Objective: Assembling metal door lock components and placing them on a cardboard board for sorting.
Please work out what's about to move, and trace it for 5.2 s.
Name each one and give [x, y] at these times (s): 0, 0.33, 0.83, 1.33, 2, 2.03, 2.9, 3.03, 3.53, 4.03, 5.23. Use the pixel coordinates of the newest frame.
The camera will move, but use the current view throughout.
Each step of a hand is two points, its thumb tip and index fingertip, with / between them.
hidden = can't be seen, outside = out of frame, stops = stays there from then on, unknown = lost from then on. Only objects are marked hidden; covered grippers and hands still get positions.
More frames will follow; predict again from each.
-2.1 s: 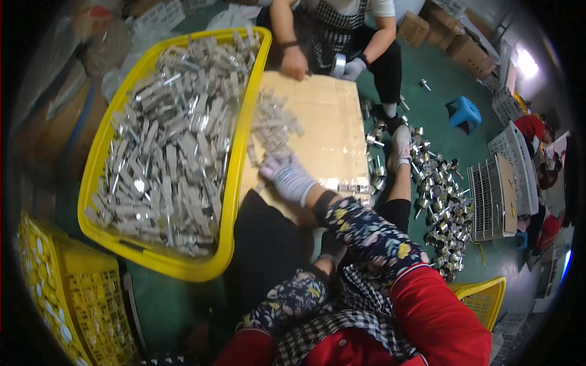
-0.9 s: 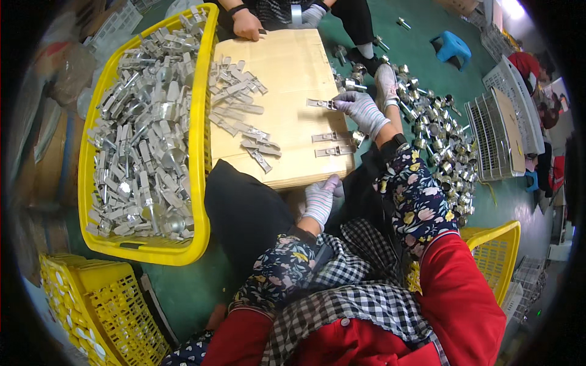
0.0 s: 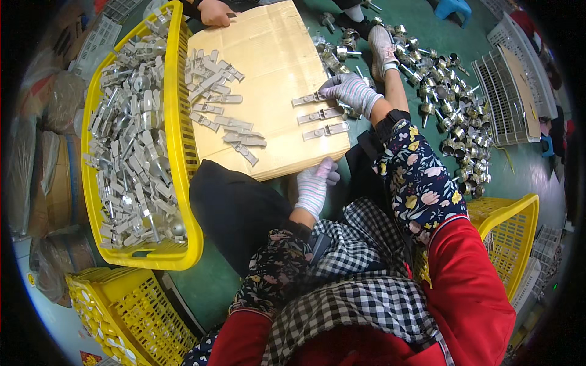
flat metal latch clip: [244, 140] [244, 140] [244, 140] [240, 137] [264, 116] [265, 116] [307, 84] stops
flat metal latch clip: [233, 124] [233, 124] [233, 124] [233, 124] [233, 124] [233, 124] [233, 124] [233, 124] [233, 124] hidden [300, 70]
left hand: [329, 160]/[333, 165] [329, 159]/[334, 165] [329, 156]/[335, 164] [329, 153]/[334, 153] [327, 161]/[328, 158] [327, 162]/[328, 160] [330, 160]/[335, 166] [330, 160]/[335, 166] [330, 158]/[337, 166] [341, 164]/[338, 152] [330, 162]/[336, 168]
right hand: [323, 93]/[323, 93] [323, 93]/[323, 94] [327, 94]/[337, 82] [256, 139]/[264, 133] [272, 111]/[280, 106] [272, 113]/[279, 107] [318, 80]/[320, 80] [318, 79]/[320, 80] [318, 80]/[326, 75] [241, 111]/[251, 103] [311, 63]/[312, 63]

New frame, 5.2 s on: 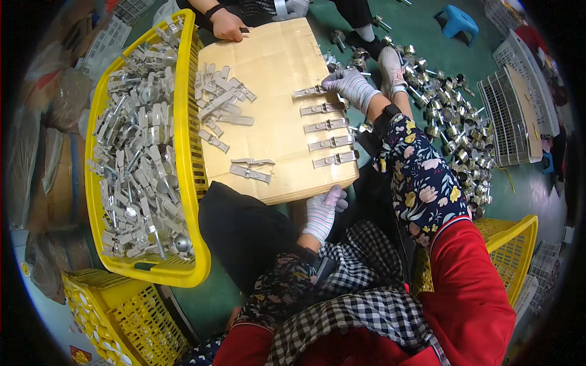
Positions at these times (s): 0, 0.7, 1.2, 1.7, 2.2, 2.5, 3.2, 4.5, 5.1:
right hand: [322, 86]/[323, 84] [323, 88]/[325, 88] [333, 91]/[345, 83] [335, 106]/[344, 100] [336, 106]/[342, 99] [336, 108]/[341, 100] [337, 99]/[339, 97] stops

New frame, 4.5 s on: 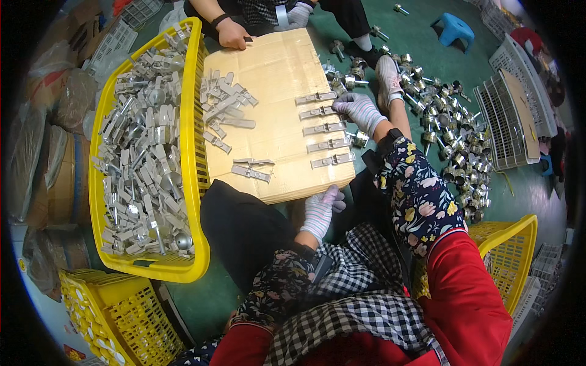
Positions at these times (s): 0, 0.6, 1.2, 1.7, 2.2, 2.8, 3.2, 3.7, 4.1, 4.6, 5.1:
flat metal latch clip: [254, 162] [254, 162] [254, 162] [254, 162] [252, 145] [250, 124] [309, 80] [309, 87] stops
left hand: [334, 186]/[340, 195] [335, 186]/[340, 195] [335, 186]/[341, 195] [334, 183]/[340, 192] [340, 194]/[334, 189] [335, 198]/[335, 192] [338, 192]/[341, 196] [337, 196]/[342, 203] [338, 197]/[342, 203] [337, 194]/[343, 202] [327, 201]/[335, 212]
right hand: [334, 105]/[335, 105] [334, 106]/[334, 106] [334, 107]/[334, 107] [333, 107]/[340, 103] [251, 157]/[257, 149] [253, 134]/[250, 127] [321, 77]/[322, 76] [322, 84]/[322, 84] [321, 84]/[322, 85] [321, 84]/[332, 77] [364, 145]/[370, 132]

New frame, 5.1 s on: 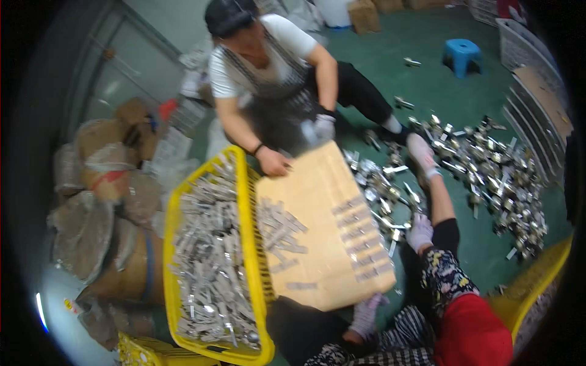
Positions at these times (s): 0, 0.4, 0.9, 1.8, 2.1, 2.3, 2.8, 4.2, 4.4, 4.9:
round metal knob with threaded stem: hidden hidden [425, 212] [357, 261] [356, 264] [357, 264] [363, 269] [357, 250] [358, 244] [354, 230]
left hand: [376, 294]/[385, 301] [376, 292]/[380, 297] [377, 281]/[384, 285] [391, 275]/[397, 279] [386, 278]/[392, 282] [380, 275]/[386, 280] [340, 270]/[355, 284] [354, 237]/[347, 247] [352, 238]/[349, 243] [344, 220]/[347, 233]
right hand: [410, 228]/[414, 213] [398, 225]/[397, 220] [432, 211]/[429, 199] [369, 267]/[353, 250] [369, 270]/[350, 253] [380, 274]/[354, 254] [373, 271]/[358, 254] [357, 263]/[360, 233] [356, 260]/[364, 231] [356, 243]/[344, 213]

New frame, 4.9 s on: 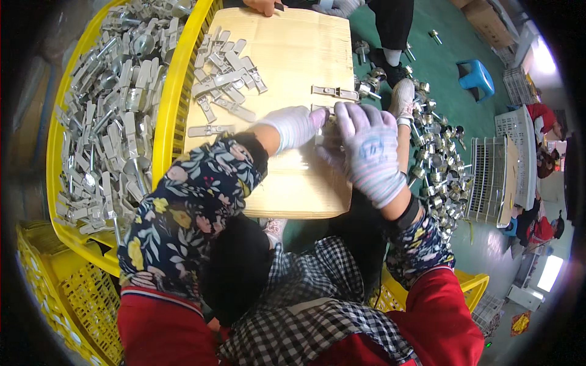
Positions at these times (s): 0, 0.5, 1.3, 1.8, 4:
round metal knob with threaded stem: [330, 131] [324, 132] [334, 122] [334, 123] [326, 36]
left hand: [320, 112]/[307, 127] [325, 103]/[318, 138] [335, 98]/[322, 114] [331, 98]/[318, 112] [326, 20]/[315, 33]
right hand: [330, 149]/[340, 105] [330, 142]/[330, 109] [336, 138]/[344, 105] [336, 132]/[340, 94] [332, 47]/[334, 25]

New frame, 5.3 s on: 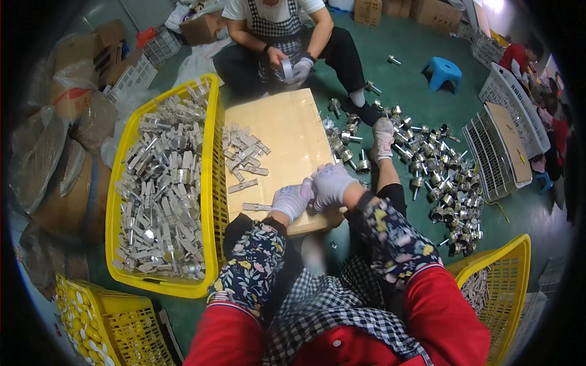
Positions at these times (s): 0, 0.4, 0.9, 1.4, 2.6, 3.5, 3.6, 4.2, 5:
round metal knob with threaded stem: [311, 194] [309, 180] [301, 153] [299, 135] [295, 124] [294, 115] [295, 115] [294, 115] [306, 178]
left hand: [308, 188]/[304, 188] [304, 178]/[303, 169] [301, 149]/[295, 148] [296, 123]/[297, 137] [295, 115]/[298, 125] [292, 109]/[289, 113] [291, 110]/[289, 113] [293, 108]/[290, 114] [288, 199]/[285, 192]
right hand: [319, 206]/[323, 190] [318, 189]/[319, 174] [309, 160]/[311, 145] [310, 136]/[306, 116] [300, 126]/[299, 109] [300, 120]/[302, 107] [300, 120]/[302, 107] [301, 119]/[302, 107] [361, 136]/[320, 146]

